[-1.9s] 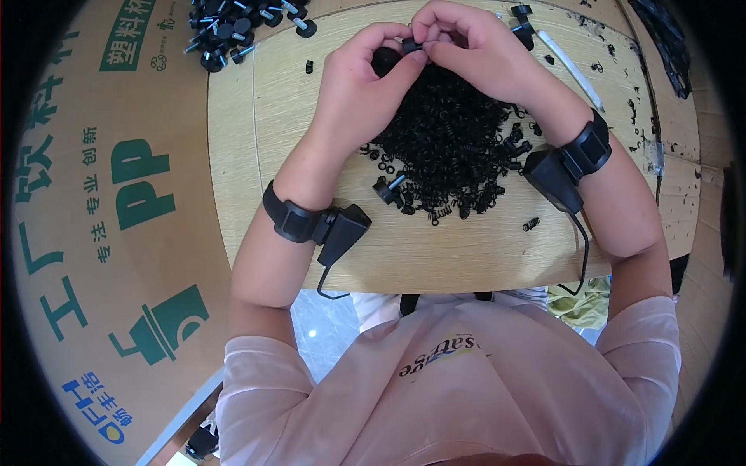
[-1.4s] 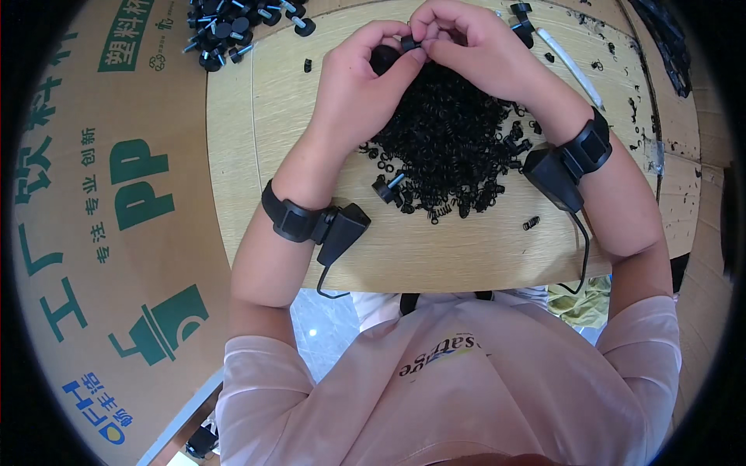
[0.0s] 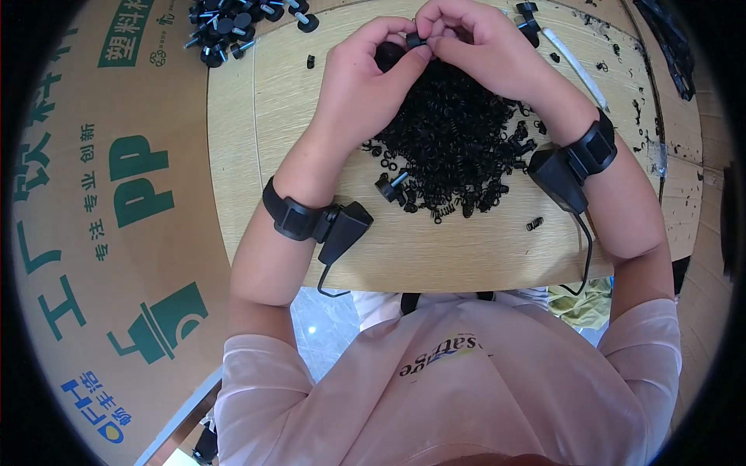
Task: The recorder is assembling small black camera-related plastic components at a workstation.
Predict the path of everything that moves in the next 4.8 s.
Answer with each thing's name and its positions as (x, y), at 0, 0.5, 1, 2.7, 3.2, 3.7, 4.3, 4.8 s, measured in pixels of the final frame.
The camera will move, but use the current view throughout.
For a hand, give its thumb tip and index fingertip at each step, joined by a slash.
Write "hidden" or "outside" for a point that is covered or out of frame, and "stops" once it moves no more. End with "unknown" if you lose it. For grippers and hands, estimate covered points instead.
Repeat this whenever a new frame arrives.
handful of black knobs with studs: (388, 55) (388, 56) hidden (389, 55) (389, 55) (389, 55) (382, 52) (372, 50)

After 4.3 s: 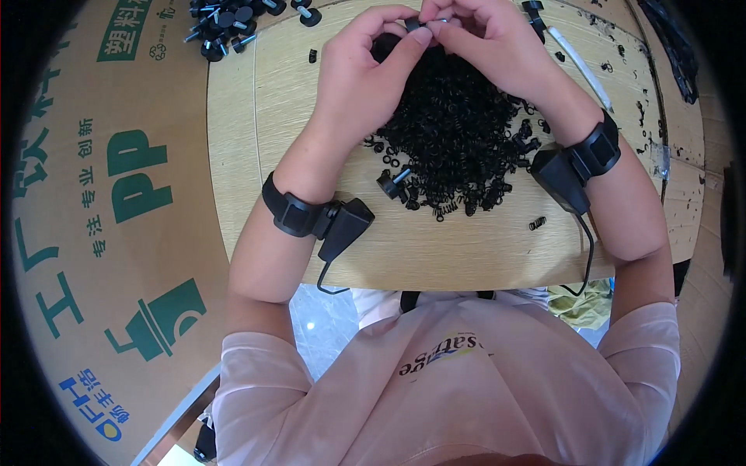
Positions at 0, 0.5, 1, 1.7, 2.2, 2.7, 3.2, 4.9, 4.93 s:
black knob with threaded metal stud: (417, 24) (422, 22) (422, 23) (425, 41) (417, 22) stops
handful of black knobs with studs: (385, 47) (374, 45) (375, 44) (388, 56) (383, 48) (380, 49) (370, 44) stops
left hand: (418, 38)/(414, 17) (408, 25)/(404, 11) (405, 24)/(402, 15) (429, 59)/(423, 24) (419, 38)/(410, 14) (422, 43)/(412, 14) (417, 33)/(409, 14) stops
right hand: (432, 35)/(422, 28) (431, 37)/(417, 20) (433, 37)/(420, 24) (441, 37)/(437, 30) (440, 29)/(435, 13) (434, 33)/(423, 12) stops

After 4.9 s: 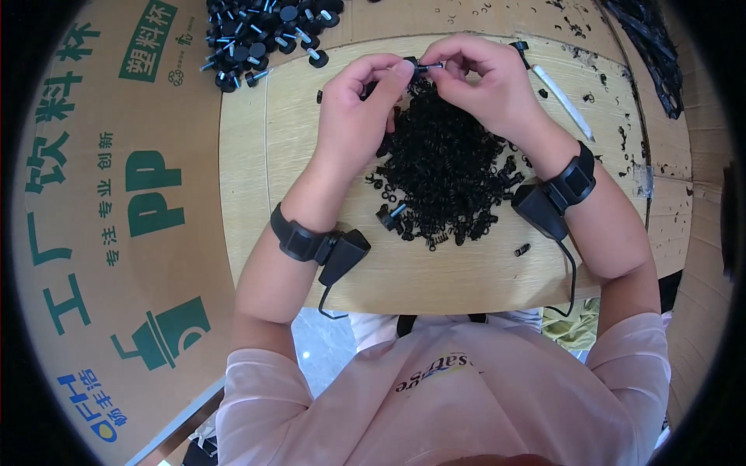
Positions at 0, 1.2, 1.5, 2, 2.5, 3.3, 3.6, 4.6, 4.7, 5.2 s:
black knob with threaded metal stud: (415, 66) (418, 79) (419, 74) (419, 79) (421, 79) (427, 78) (426, 77) (413, 65) (411, 63) (407, 61)
left hand: (412, 79)/(407, 59) (417, 93)/(417, 66) (417, 89)/(417, 62) (420, 96)/(421, 65) (424, 97)/(426, 67) (421, 90)/(425, 66) (418, 88)/(423, 63) (406, 72)/(409, 51) (406, 71)/(405, 52) (412, 72)/(399, 57)
right hand: (430, 77)/(422, 62) (428, 85)/(430, 78) (429, 81)/(430, 75) (432, 78)/(427, 77) (433, 76)/(429, 77) (434, 71)/(428, 73) (441, 68)/(431, 72) (436, 68)/(427, 72) (436, 66)/(425, 71) (432, 61)/(419, 56)

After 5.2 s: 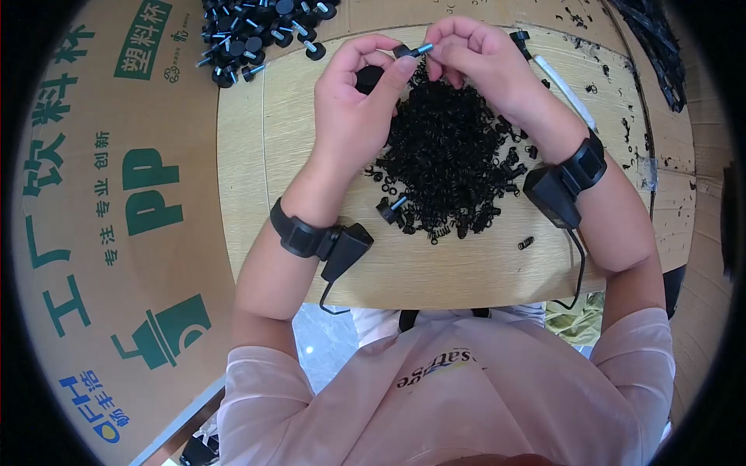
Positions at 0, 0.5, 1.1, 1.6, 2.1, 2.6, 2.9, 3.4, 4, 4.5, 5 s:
black knob with threaded metal stud: (407, 51) (416, 64) (411, 59) (410, 55) (410, 54) (407, 56) (404, 52) (424, 53) (367, 32) (424, 74) (431, 84)
handful of black knobs with studs: (368, 79) (368, 79) (375, 82) (370, 80) (372, 81) (375, 84) (373, 82) (392, 81) (347, 67) (380, 88) (387, 96)
small black plastic ring: hidden hidden hidden hidden hidden hidden hidden hidden hidden (499, 74) (464, 80)
left hand: (411, 62)/(398, 47) (404, 57)/(401, 55) (416, 65)/(408, 55) (405, 56)/(403, 48) (408, 60)/(403, 49) (415, 68)/(401, 49) (414, 67)/(398, 50) (428, 73)/(420, 47) (363, 36)/(370, 33) (429, 97)/(417, 55) (435, 114)/(424, 67)
right hand: (433, 51)/(419, 46) (420, 74)/(407, 52) (424, 63)/(417, 65) (419, 67)/(410, 51) (422, 70)/(413, 62) (419, 71)/(420, 75) (422, 68)/(428, 75) (530, 50)/(544, 51) unknown

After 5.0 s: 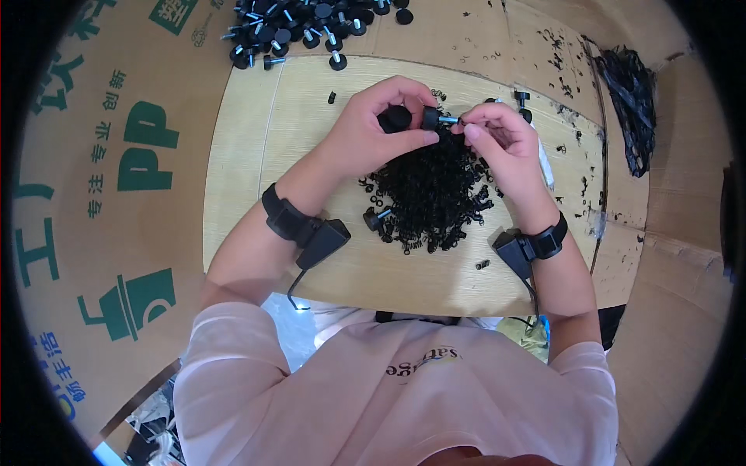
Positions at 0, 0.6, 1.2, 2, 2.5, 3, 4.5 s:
black knob with threaded metal stud: (434, 119) (452, 128) (454, 130) (394, 44) (442, 91) (449, 126) (446, 134)
handful of black knobs with studs: (394, 119) (408, 130) (415, 132) (378, 89) (398, 99) (408, 122) (414, 140)
left hand: (429, 144)/(432, 104) (439, 152)/(442, 120) (445, 147)/(454, 118) (383, 44)/(398, 51) (439, 113)/(446, 82) (442, 148)/(453, 113) (446, 152)/(453, 129)
right hand: (463, 133)/(461, 113) (460, 131)/(463, 125) (472, 115)/(468, 114) (601, 115)/(597, 106) (475, 143)/(471, 117) (462, 143)/(462, 127) (454, 153)/(451, 139)

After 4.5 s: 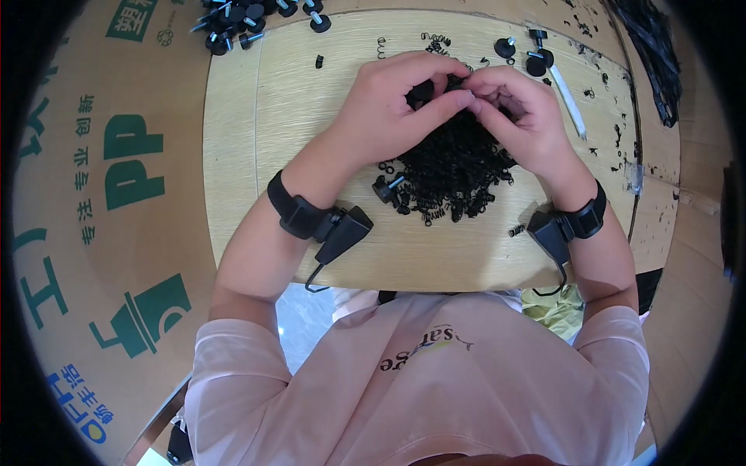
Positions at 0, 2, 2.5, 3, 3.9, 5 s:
black knob with threaded metal stud: (457, 84) (481, 145) (485, 142) hidden hidden hidden
handful of black knobs with studs: (420, 94) (416, 127) (417, 131) (416, 87) (437, 120) (423, 88)
left hand: (460, 104)/(464, 78) (460, 166)/(480, 127) (459, 125)/(468, 70) (435, 54)/(430, 13) (444, 51)/(452, 37) (472, 104)/(460, 76)
right hand: (470, 105)/(464, 89) (499, 83)/(489, 73) (488, 84)/(481, 77) (461, 113)/(456, 84) (429, 150)/(439, 120) (475, 102)/(470, 70)

